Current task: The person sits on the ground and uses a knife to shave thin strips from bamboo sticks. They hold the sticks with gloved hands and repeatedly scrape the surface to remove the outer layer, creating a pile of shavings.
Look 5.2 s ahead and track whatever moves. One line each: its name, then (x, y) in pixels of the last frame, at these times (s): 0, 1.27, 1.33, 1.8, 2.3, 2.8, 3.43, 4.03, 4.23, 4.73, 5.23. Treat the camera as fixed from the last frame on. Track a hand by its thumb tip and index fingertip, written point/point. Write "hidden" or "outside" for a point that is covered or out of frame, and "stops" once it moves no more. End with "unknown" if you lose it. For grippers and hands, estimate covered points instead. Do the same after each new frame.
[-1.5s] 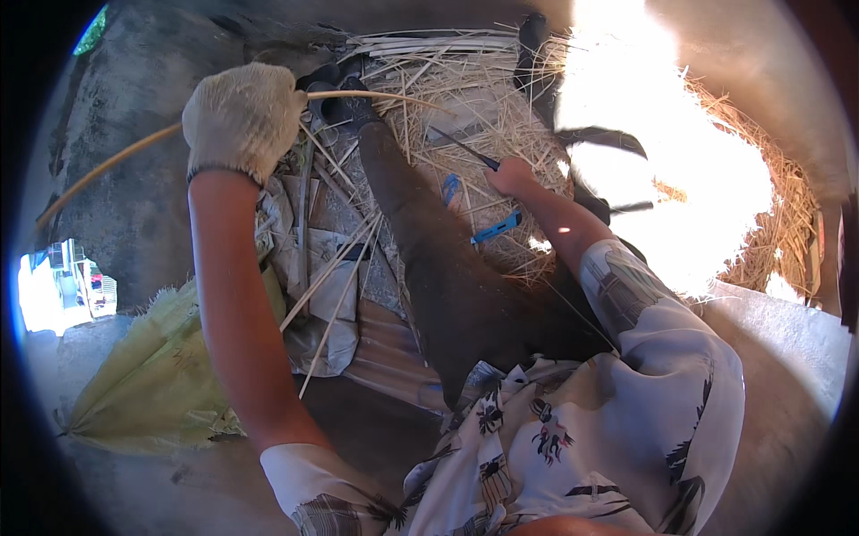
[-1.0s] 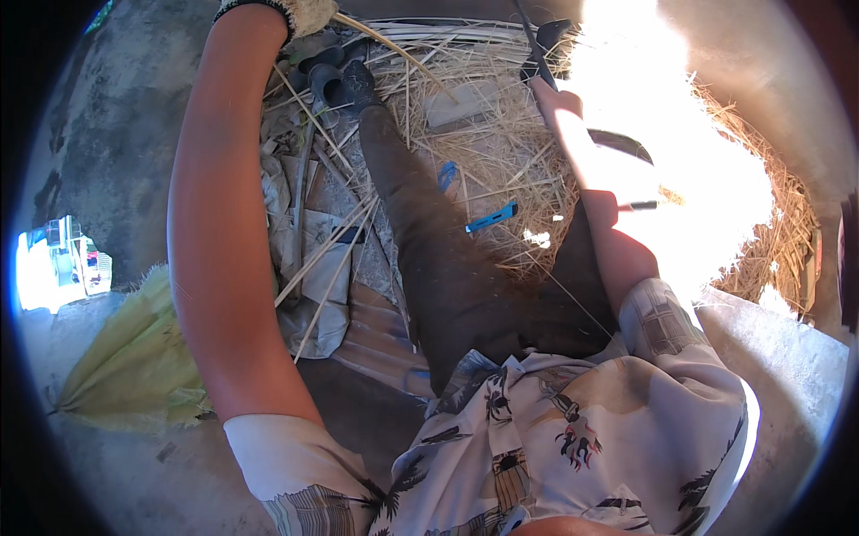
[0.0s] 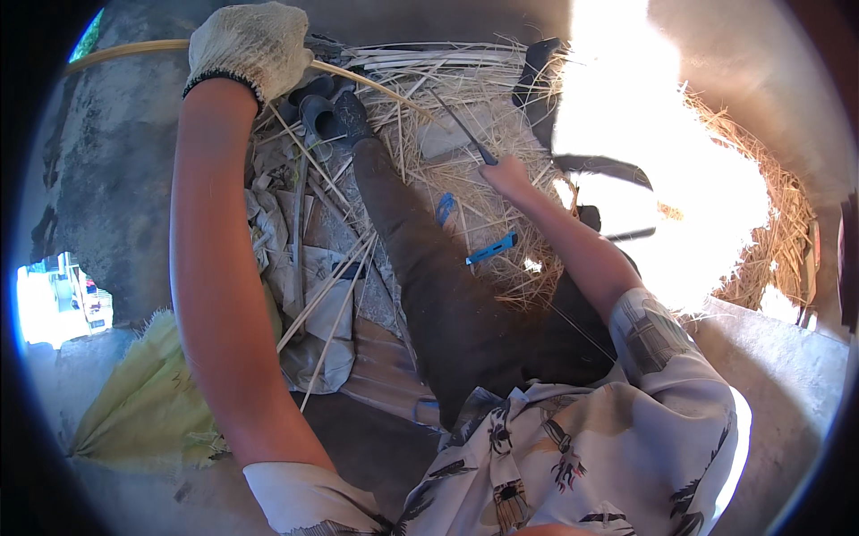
long bamboo strip: (319, 64) (307, 77) (303, 79) (318, 72) (339, 72) (367, 88) (372, 59) (352, 29) (353, 30) (361, 43) (374, 35)
large black knife: (468, 134) (482, 126) (484, 123) (475, 152) (494, 172) (499, 183) (528, 81) (493, 107) (491, 112) (494, 75) (504, 84)
left hand: (321, 34)/(293, 28) (289, 74)/(257, 74) (303, 59)/(271, 59) (296, 75)/(261, 75) (301, 68)/(304, 54) (322, 74)/(331, 68) (340, 53)/(322, 47) (331, 20)/(311, 13) (325, 28)/(308, 22) (343, 23)/(320, 19) (359, 19)/(338, 10)
right hand: (493, 161)/(504, 172) (471, 158)/(478, 170) (479, 165)/(485, 179) (476, 186)/(483, 197) (495, 202)/(504, 202) (503, 197)/(511, 196) (492, 124)/(494, 134) (485, 148)/(489, 160) (480, 149)/(487, 163) (485, 122)/(484, 138) (468, 133)/(471, 148)

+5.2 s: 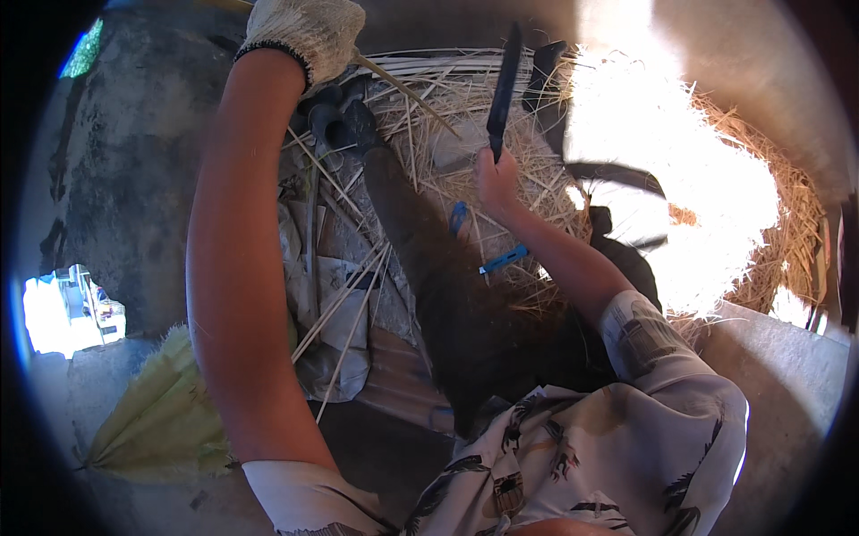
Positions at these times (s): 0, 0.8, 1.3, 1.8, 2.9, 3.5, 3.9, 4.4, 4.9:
long bamboo strip: (365, 63) (377, 66) (353, 76) (359, 62) (330, 206) (461, 199) (502, 205) (640, 275) (677, 264)
large black knife: (502, 102) (483, 169) (492, 140) (509, 121) (519, 211) stops
blue utility knife: (503, 259) (503, 259) (503, 259) (503, 259) (503, 265) (557, 185) (538, 463) outside outside
left hand: (348, 48)/(325, 39) (363, 47)/(335, 38) (344, 63)/(312, 55) (348, 46)/(317, 35) (307, 221)/(292, 228) (440, 278)/(464, 274) (483, 346)/(505, 340) (532, 406)/(553, 419) (536, 408)/(544, 430)
right hand: (470, 150)/(473, 165) (484, 183)/(488, 194) (483, 168)/(487, 181) (479, 160)/(482, 175) (494, 272)/(494, 260) (546, 142)/(527, 145) (529, 283)/(537, 245) (608, 365)/(624, 348) (666, 386)/(702, 363)

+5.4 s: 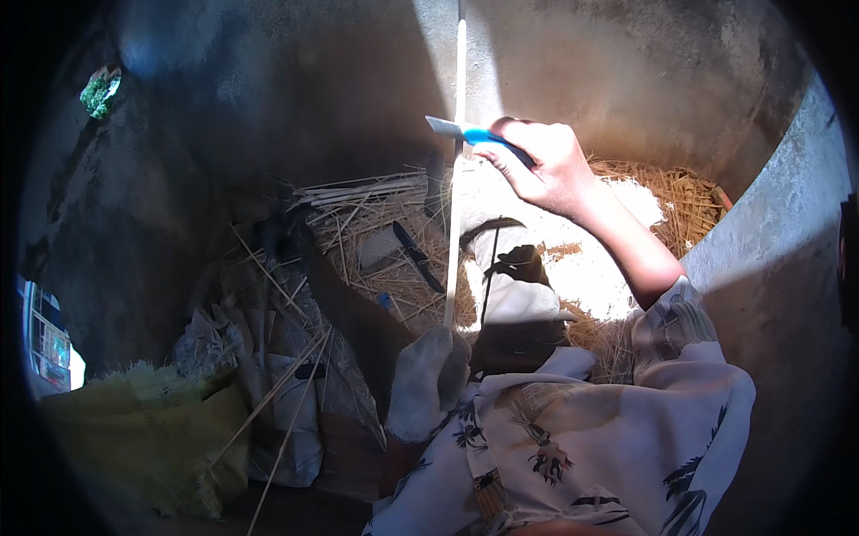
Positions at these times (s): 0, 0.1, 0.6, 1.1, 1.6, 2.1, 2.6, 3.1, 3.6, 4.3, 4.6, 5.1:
long bamboo strip: (456, 188) (448, 169) (486, 228) (492, 223) (450, 221) (451, 236) (454, 253) (464, 269) (455, 272) stops
blue utility knife: (483, 137) (477, 205) (518, 202) (539, 95) (477, 277) (476, 263) (465, 307) (499, 263) (492, 278) (470, 319) (464, 302) (484, 292)
left hand: (439, 335)/(449, 360) (442, 350)/(448, 359) (457, 384)/(457, 380) (455, 385)/(455, 392) (455, 344)/(459, 354) (452, 354)/(458, 355) (450, 344)/(461, 344) (460, 348)/(465, 353) (448, 343)/(464, 349) (448, 347)/(468, 356) stops
right hand: (477, 165)/(478, 146) (472, 206)/(472, 182) (511, 208)/(510, 186) (531, 104)/(533, 101) (477, 288)/(476, 272) (476, 272)/(476, 265) (470, 324)/(468, 308) (474, 303)/(479, 296) (473, 308)/(476, 288) (475, 321)/(474, 306) (466, 312)/(475, 310) (475, 315)/(474, 314)

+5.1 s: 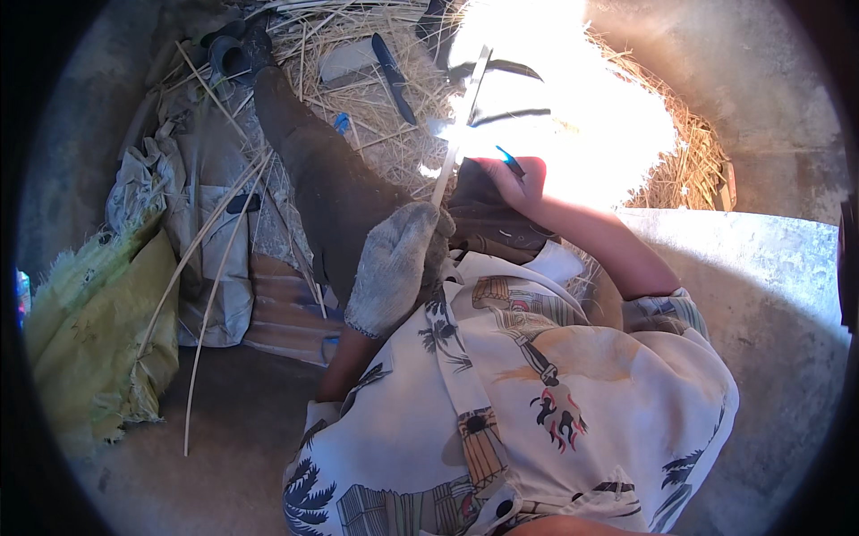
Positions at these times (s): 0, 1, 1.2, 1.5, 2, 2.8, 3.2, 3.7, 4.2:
long bamboo strip: (463, 118) (476, 127) (480, 111) (466, 124) (448, 135) (447, 136) (446, 136) (440, 136) (451, 122)
blue utility knife: (499, 153) (528, 110) (524, 97) (542, 62) (531, 33) (532, 84) (536, 88) (524, 84) (502, 80)
left hand: (427, 214)/(446, 230) (431, 237)/(435, 239) (430, 237)/(430, 239) (422, 240)/(409, 244) (387, 273)/(378, 271) (388, 265)/(385, 261) (389, 264)/(385, 260) (388, 261)/(385, 260) (406, 230)/(424, 238)
right hand: (467, 173)/(464, 170) (500, 135)/(498, 126) (528, 100)/(526, 92) (517, 86)/(524, 70) (543, 33)/(547, 40) (549, 104)/(530, 118) (547, 105)/(525, 118) (526, 124)/(503, 138) (511, 119)/(486, 134)

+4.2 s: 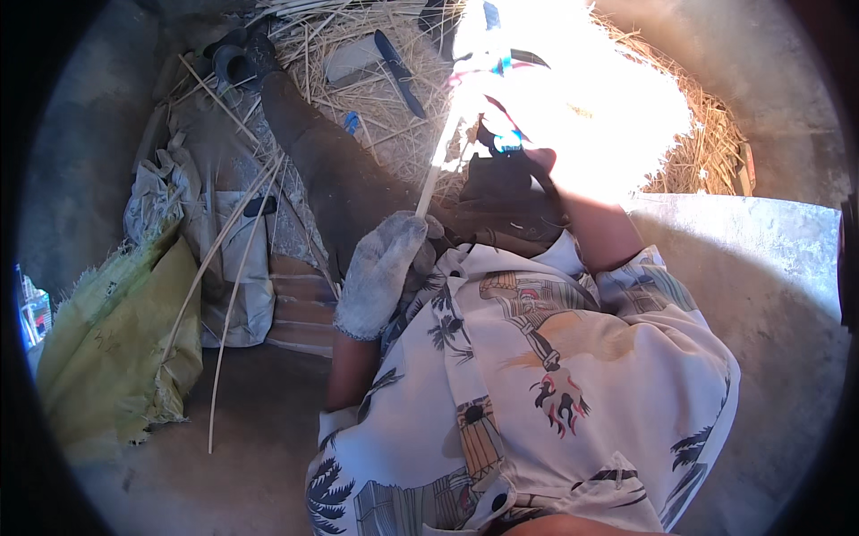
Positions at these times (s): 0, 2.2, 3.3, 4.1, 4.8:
long bamboo strip: (452, 118) (439, 111) (233, 107) (272, 60) (463, 96)
blue utility knife: (502, 70) (463, 141) (509, 95) (627, 101) (467, 150)
left hand: (415, 229)/(433, 236) (413, 226)/(409, 226) (401, 92)/(407, 86) (255, 47)/(236, 3) (434, 186)/(453, 194)
right hand: (515, 109)/(492, 126) (457, 162)/(458, 151) (485, 130)/(477, 104) (628, 78)/(612, 55) (484, 169)/(481, 154)

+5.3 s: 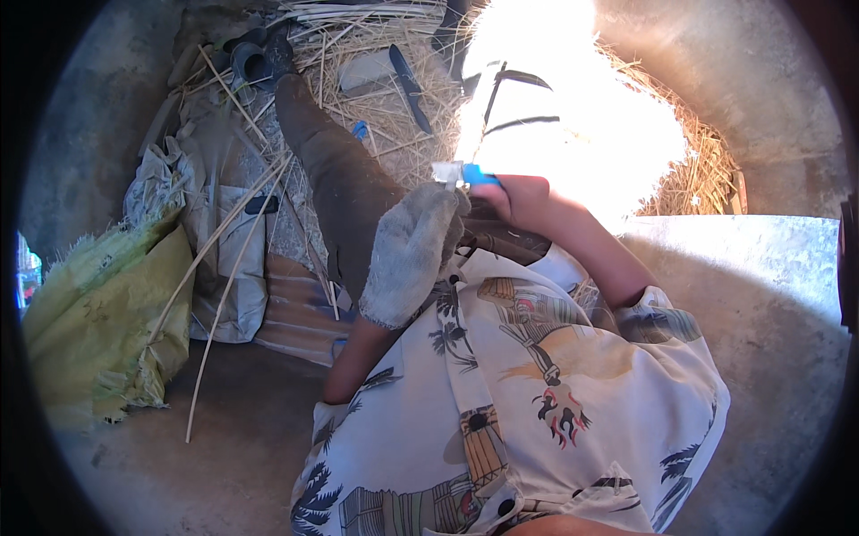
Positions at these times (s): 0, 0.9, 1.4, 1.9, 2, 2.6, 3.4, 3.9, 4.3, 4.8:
long bamboo strip: (474, 118) (487, 105) (481, 117) (479, 122) (471, 134) (452, 152) (435, 132) (437, 139) (443, 134) (449, 138)
blue utility knife: (476, 176) (505, 135) (499, 153) (500, 173) (483, 179) (464, 197) (449, 202) (463, 174) (453, 201) (478, 160)
left hand: (442, 198)/(459, 206) (453, 204)/(466, 221) (448, 213)/(460, 226) (443, 218)/(455, 233) (438, 225)/(447, 241) (420, 267)/(427, 278) (406, 244)/(422, 258) (418, 249)/(431, 252) (417, 244)/(433, 253) (427, 242)/(437, 261)
right hand: (464, 203)/(463, 179) (484, 188)/(472, 166) (497, 196)/(484, 182) (483, 181)/(476, 188) (475, 186)/(477, 189) (456, 203)/(475, 201) (442, 215)/(466, 213) (451, 197)/(476, 198) (450, 215)/(475, 209) (456, 180)/(480, 189)

